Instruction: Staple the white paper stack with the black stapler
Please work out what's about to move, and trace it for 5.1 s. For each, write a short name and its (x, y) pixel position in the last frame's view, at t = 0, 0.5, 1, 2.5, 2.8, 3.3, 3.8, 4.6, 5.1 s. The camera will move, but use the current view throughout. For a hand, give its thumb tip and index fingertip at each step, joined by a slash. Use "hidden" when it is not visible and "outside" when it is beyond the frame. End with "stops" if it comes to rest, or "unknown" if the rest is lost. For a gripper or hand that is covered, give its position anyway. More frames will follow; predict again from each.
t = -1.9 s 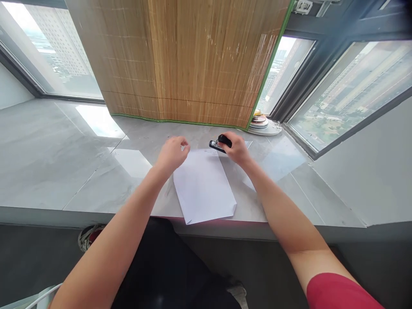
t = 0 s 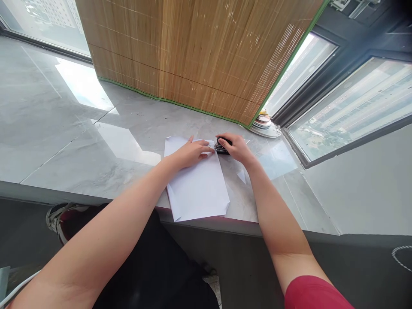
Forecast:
black stapler: (223, 145) (222, 146) (221, 146) (220, 145) (216, 146) (225, 142) (227, 140) (192, 150) (221, 151)
white paper stack: (196, 179) (197, 182) (196, 181) (197, 181) (198, 180) (197, 182) (194, 183) (193, 180) (219, 175)
left hand: (206, 154)/(213, 156) (208, 159)/(217, 157) (208, 159)/(217, 157) (209, 159)/(218, 157) (209, 159)/(217, 159) (208, 159)/(216, 155) (206, 158)/(213, 154) (165, 134)/(171, 131) (164, 135)/(166, 133)
right hand: (218, 140)/(214, 139) (217, 139)/(214, 140) (216, 140)/(212, 140) (214, 142)/(212, 145) (211, 145)/(212, 149) (224, 146)/(222, 138) (228, 144)/(230, 141) (193, 155)/(196, 153) (218, 155)/(220, 152)

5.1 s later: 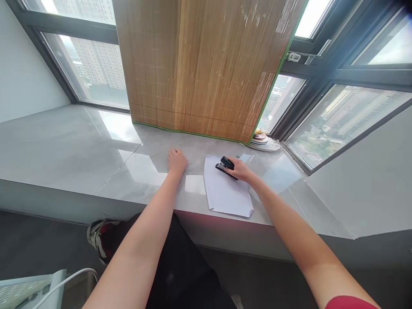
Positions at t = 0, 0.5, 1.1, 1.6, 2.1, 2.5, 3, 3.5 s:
black stapler: (226, 167) (242, 171) (242, 171) (242, 171) (240, 172) (199, 165) (169, 163) (167, 163)
white paper stack: (227, 186) (239, 189) (239, 189) (239, 189) (236, 190) (193, 184) (160, 184) (159, 183)
left hand: (180, 157)/(181, 156) (181, 162)/(184, 161) (189, 169)/(193, 175) (236, 264)/(234, 264) (227, 269)/(226, 272) (223, 266)/(220, 266) unknown
right hand: (223, 170)/(225, 167) (261, 163)/(261, 171) (262, 174)/(261, 179) (244, 162)/(243, 161) (235, 162)/(229, 158) (195, 156)/(191, 154) (165, 154)/(163, 150) (220, 158)/(226, 165)

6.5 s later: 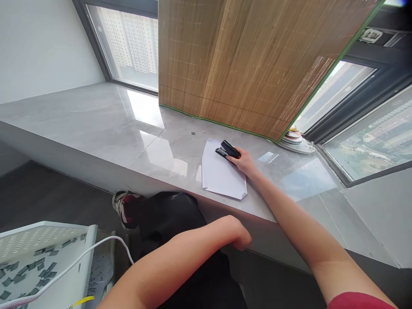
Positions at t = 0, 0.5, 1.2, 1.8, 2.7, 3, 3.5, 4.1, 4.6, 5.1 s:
black stapler: (228, 152) (239, 152) (237, 148) (236, 151) (235, 152) (234, 153) (233, 152) (238, 146) (231, 150) (238, 146)
white paper stack: (223, 170) (232, 170) stops
right hand: (226, 156)/(227, 152) (258, 143)/(259, 153) (228, 157)/(230, 149) (233, 155)/(231, 149) (244, 158)/(248, 161) (244, 158)/(252, 161) (238, 153)/(239, 150) (238, 151)/(234, 148) (233, 158)/(225, 158) (235, 151)/(238, 146)

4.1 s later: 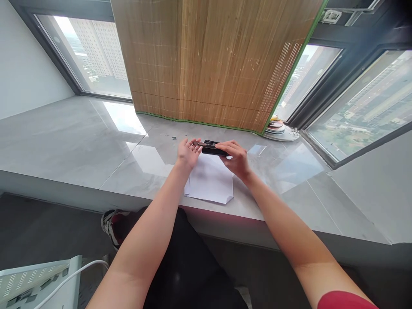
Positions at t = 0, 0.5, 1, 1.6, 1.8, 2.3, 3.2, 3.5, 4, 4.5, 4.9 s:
black stapler: (214, 149) (207, 153) (216, 147) (219, 159) (219, 159) (219, 159) (219, 159) (219, 159) (219, 159) (212, 155) (213, 156)
small strip of staples: (174, 137) (174, 137) (174, 137) (174, 137) (174, 137) (174, 137) hidden hidden (178, 138) (192, 146) hidden
small strip of staples: hidden hidden hidden (205, 145) (211, 148) (220, 144) (252, 147) hidden hidden hidden hidden
left hand: (186, 138)/(192, 139) (185, 140)/(192, 139) (183, 136)/(181, 145) (197, 130)/(209, 136) (200, 130)/(215, 138) (202, 129)/(214, 137) (180, 138)/(181, 137) (178, 144)/(173, 134) (180, 139)/(182, 138) (196, 148)/(198, 145) (198, 155)/(200, 154)
right hand: (218, 152)/(214, 149) (214, 160)/(206, 161) (216, 152)/(218, 145) (216, 148)/(216, 141) (214, 151)/(212, 148) (222, 146)/(222, 146) (249, 146)/(246, 143) (237, 149)/(232, 148) (225, 150)/(221, 151) (214, 158)/(212, 152) (215, 158)/(211, 154)

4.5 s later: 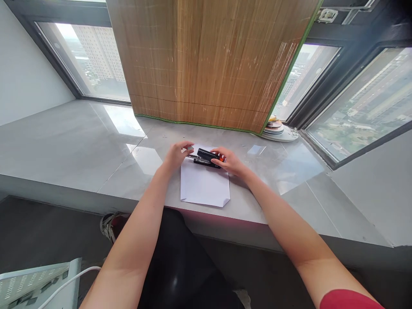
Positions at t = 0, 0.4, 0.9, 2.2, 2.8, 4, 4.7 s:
black stapler: (208, 158) (209, 159) (208, 158) (236, 145) (236, 148) (226, 152) (223, 153)
left hand: (193, 151)/(195, 147) (196, 158)/(198, 157) (190, 157)/(190, 155) (192, 155)/(193, 151) (189, 151)/(194, 150) (228, 173)/(228, 159) (229, 172)/(228, 157)
right hand: (211, 160)/(209, 154) (212, 161)/(209, 156) (213, 162)/(211, 158) (233, 146)/(238, 144) (237, 150)/(237, 144) (229, 147)/(224, 144) (227, 146)/(223, 143)

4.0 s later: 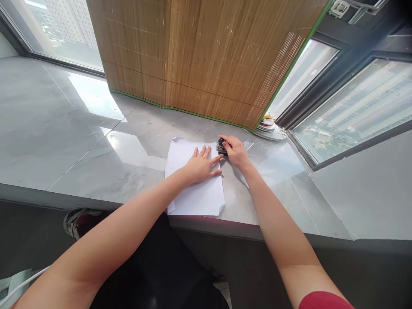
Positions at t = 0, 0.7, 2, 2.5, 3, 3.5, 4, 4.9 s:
black stapler: (222, 147) (220, 146) (217, 147) (229, 143) (232, 143) (198, 154) (206, 153) (242, 164)
white paper stack: (194, 177) (196, 179) (195, 178) (195, 178) (196, 178) (195, 180) (202, 178) (235, 181)
left hand: (221, 170)/(220, 154) (221, 169)/(221, 152) (219, 168)/(219, 152) (219, 168)/(216, 155) (219, 168)/(215, 155) (169, 131)/(171, 142) (166, 137)/(170, 146) (172, 144)/(172, 150)
right hand: (223, 141)/(217, 138) (222, 141)/(216, 137) (218, 146)/(214, 147) (232, 140)/(229, 137) (230, 147)/(233, 142) (197, 157)/(201, 156) (206, 159)/(209, 159) (262, 149)/(263, 158)

